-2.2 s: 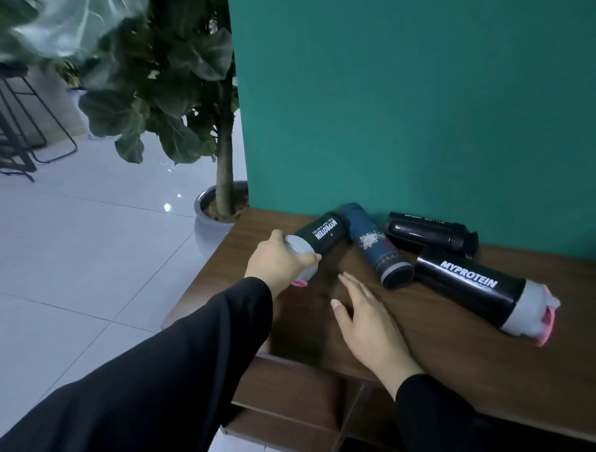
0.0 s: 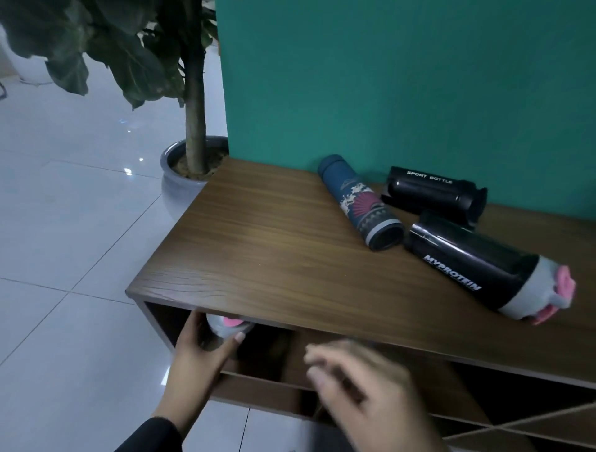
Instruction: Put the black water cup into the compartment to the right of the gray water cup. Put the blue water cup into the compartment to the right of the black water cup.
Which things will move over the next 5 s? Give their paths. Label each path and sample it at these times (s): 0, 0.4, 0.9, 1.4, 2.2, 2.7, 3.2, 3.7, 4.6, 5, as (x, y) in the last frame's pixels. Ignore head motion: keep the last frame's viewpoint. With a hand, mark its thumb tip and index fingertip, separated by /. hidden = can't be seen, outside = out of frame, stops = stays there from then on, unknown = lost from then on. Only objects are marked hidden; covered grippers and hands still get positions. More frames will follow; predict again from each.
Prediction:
black shaker cup with gray lid and pink loop: (486, 268) (469, 262) (416, 345) outside (297, 343) stops
blue floral thermos cup: (359, 202) (359, 202) (359, 202) (359, 202) (359, 202) (359, 202) (303, 206) (413, 360) (431, 386) (413, 369)
left hand: (241, 335)/(223, 309) (301, 354)/(295, 353) unknown
right hand: (313, 368)/(306, 357) (476, 289)/(503, 251) unknown

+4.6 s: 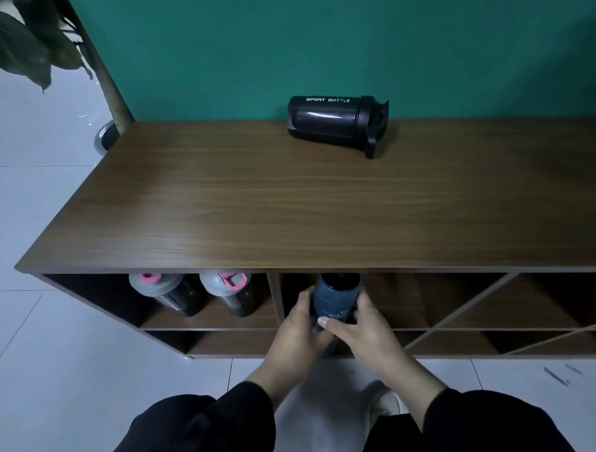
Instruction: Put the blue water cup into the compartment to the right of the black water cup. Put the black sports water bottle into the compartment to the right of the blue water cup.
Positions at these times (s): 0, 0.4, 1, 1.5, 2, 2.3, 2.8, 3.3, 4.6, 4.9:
blue floral thermos cup: (335, 300) (324, 291) stops
black sport bottle: (337, 122) (337, 122) (337, 122) (337, 122) (337, 122) (337, 122) (337, 120) (395, 151) (399, 292) (402, 288)
left hand: (338, 326)/(322, 289) (328, 303)/(319, 277) (314, 323)/(312, 289) (308, 333)/(313, 314) (291, 194)/(294, 176) (309, 197)/(295, 177) (306, 185)/(293, 163) (390, 206)/(347, 108) (388, 311)/(375, 272) (397, 306)/(387, 271)
right hand: (319, 322)/(333, 285) (315, 302)/(326, 271) (318, 297)/(325, 272) (335, 323)/(339, 300) (382, 178)/(384, 171) (351, 128)/(405, 120) (346, 97)/(385, 107) (390, 149)/(452, 76) (384, 308)/(403, 279) (388, 300)/(408, 275)

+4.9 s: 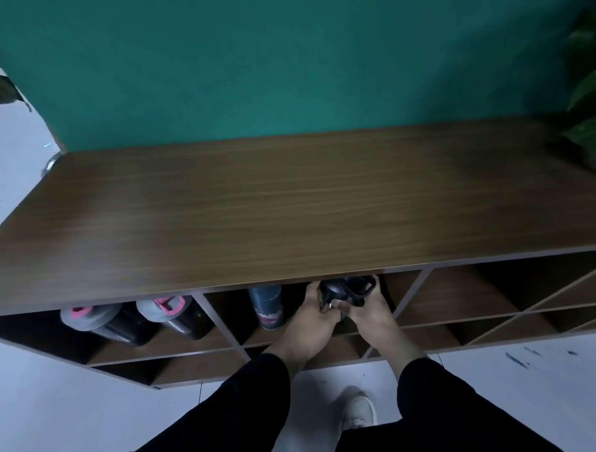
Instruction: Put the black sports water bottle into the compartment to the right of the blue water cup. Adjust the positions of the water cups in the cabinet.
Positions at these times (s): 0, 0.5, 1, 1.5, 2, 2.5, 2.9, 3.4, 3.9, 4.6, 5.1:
blue floral thermos cup: (267, 305) (267, 305) (267, 305) (267, 305) (274, 301) stops
left hand: (336, 312)/(328, 279) (336, 321)/(315, 292) (339, 325)/(333, 292) (268, 342)/(254, 325) (263, 337)/(265, 314) (268, 341)/(268, 318) (273, 340)/(269, 314) (157, 354)/(160, 337) (161, 341)/(166, 312) (112, 352)/(108, 344) (80, 328)/(99, 312)
right hand: (333, 306)/(353, 279) (338, 316)/(346, 289) (346, 314)/(359, 291) (311, 334)/(307, 316) (291, 316)/(289, 310) (297, 318)/(291, 309) (294, 320)/(285, 306) (195, 380)/(181, 363) (181, 334)/(195, 307) (160, 374)/(151, 376) (122, 331)/(120, 321)

